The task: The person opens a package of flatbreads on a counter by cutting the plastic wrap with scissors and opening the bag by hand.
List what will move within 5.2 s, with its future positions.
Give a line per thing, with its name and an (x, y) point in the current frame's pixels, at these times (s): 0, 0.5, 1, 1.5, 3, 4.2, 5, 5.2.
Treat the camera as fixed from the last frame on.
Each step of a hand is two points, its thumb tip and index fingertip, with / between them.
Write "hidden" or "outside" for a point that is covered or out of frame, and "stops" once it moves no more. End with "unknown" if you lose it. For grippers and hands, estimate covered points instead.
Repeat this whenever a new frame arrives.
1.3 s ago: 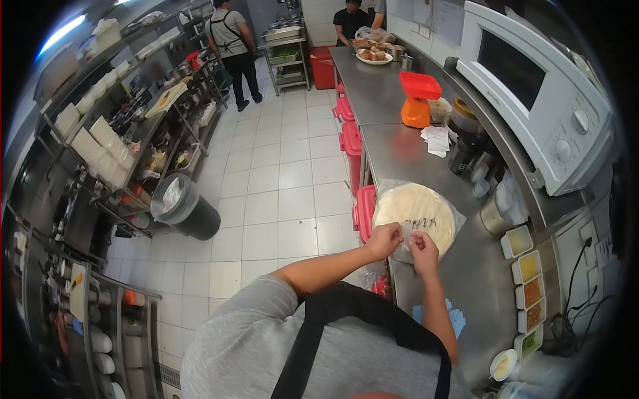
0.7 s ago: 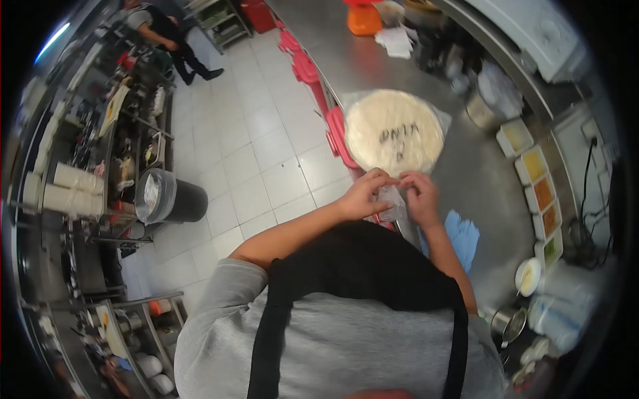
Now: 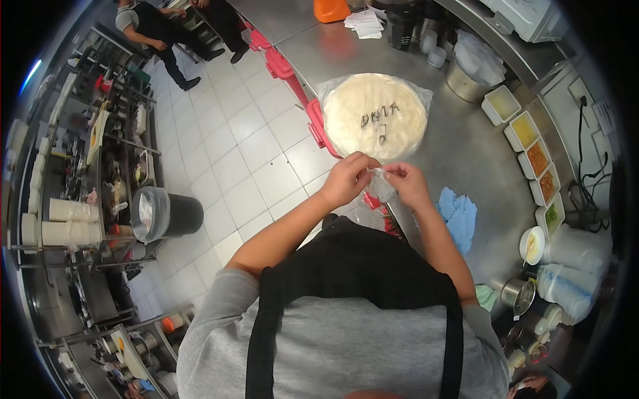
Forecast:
left hand: (368, 173)/(374, 165) (370, 169)/(369, 164) (370, 165)/(368, 160) (369, 160)/(367, 157) (372, 166)/(374, 160) (380, 166)/(375, 160) stops
right hand: (386, 174)/(384, 169) (381, 169)/(380, 166) (379, 170)/(381, 164) (382, 163)/(386, 158) (386, 174)/(389, 167) (383, 170)/(380, 159) (386, 171)/(390, 157) (386, 167)/(389, 150)

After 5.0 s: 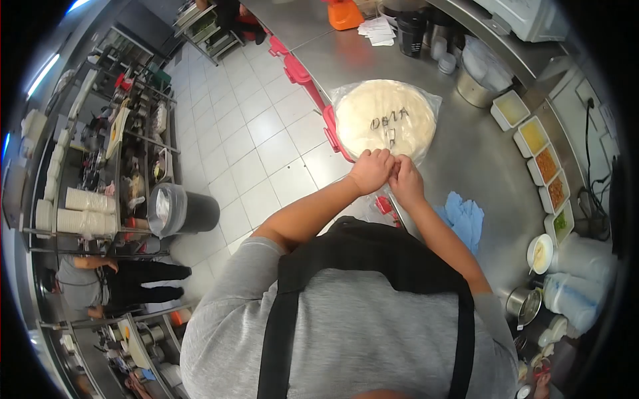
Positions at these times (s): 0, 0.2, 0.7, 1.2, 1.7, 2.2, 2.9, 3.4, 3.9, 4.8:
plastic bag of round flatbreads: (385, 121) (387, 121) (386, 120) (387, 121) (388, 122) (387, 123) (375, 118) (318, 98) hidden hidden
left hand: (387, 171)/(388, 163) (386, 166)/(384, 158) (378, 160)/(376, 155) (382, 173)/(380, 166) (384, 176)/(385, 165) (380, 169)/(380, 161) (384, 169)/(381, 160) (238, 157)/(237, 147) (172, 135)/(171, 132) (181, 76)/(179, 80)
right hand: (393, 174)/(397, 160) (393, 169)/(395, 153) (384, 167)/(382, 150) (388, 176)/(386, 163) (389, 180)/(390, 163) (389, 174)/(386, 161) (389, 165)/(383, 151) (283, 139)/(282, 129) (237, 74)/(235, 73) (214, 39)/(217, 37)

